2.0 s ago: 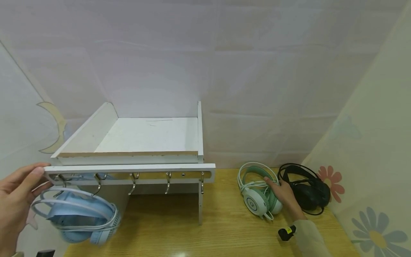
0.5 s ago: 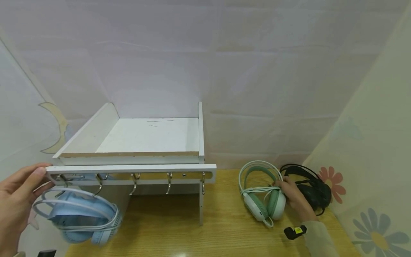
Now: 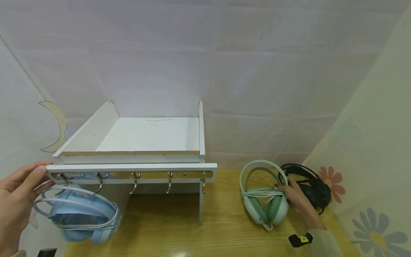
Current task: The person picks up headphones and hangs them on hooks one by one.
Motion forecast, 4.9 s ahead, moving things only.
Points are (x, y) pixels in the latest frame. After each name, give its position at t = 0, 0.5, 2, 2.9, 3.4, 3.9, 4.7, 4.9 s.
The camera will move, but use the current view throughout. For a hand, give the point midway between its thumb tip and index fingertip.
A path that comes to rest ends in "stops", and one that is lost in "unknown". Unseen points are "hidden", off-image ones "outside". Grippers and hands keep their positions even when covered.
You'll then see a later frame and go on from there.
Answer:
mint green headphones: (264, 195) (265, 198) (269, 209) (265, 214) (256, 219) (248, 221) (233, 221) (230, 222)
right hand: (284, 183) (287, 189) (295, 209) (293, 216) (285, 221) (275, 221) (260, 221) (258, 221)

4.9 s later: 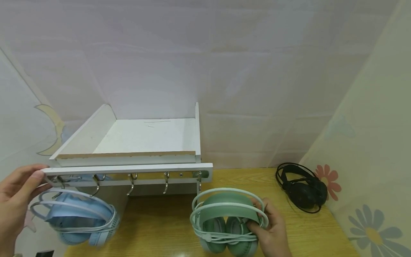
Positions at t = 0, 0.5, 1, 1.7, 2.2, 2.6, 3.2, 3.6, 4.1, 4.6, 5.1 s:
mint green headphones: (227, 221) (221, 222) (214, 224) (197, 226) (193, 224) (190, 222) (183, 221) (177, 222) (170, 224) (162, 224) (155, 224)
right hand: (255, 220) (249, 222) (243, 224) (228, 225) (223, 222) (221, 220) (214, 219) (209, 220) (202, 222) (195, 223) (189, 223)

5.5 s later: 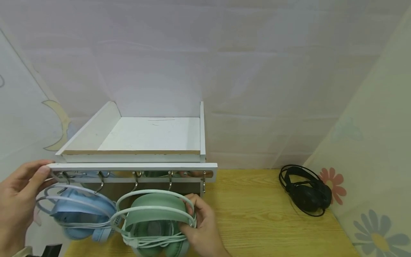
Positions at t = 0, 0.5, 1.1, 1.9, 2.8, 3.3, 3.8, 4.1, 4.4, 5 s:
mint green headphones: (153, 222) (148, 224) (143, 222) (144, 221) (144, 219) (143, 215) (143, 214) stops
right hand: (189, 222) (183, 225) (178, 223) (177, 222) (175, 220) (174, 217) (174, 215) (174, 215) (173, 212) (169, 206)

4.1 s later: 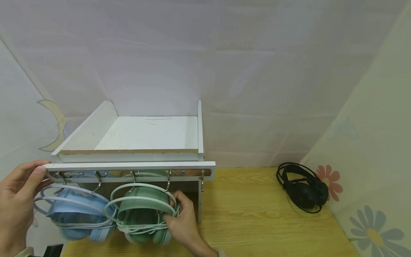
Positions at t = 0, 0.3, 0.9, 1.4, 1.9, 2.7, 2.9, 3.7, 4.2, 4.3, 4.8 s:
right hand: (172, 214) (172, 212) (167, 205) (171, 204) (176, 205) (184, 209) (186, 210) (200, 209) (208, 205) (209, 204) (218, 201)

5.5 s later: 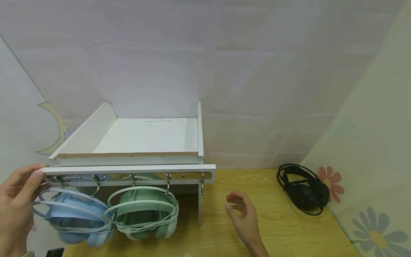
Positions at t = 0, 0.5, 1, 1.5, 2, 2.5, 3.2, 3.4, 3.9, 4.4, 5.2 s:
right hand: (232, 200) (239, 197) (246, 195) (252, 193) (265, 187) (279, 183) (287, 178) (291, 177) (299, 177) (308, 176) (312, 181)

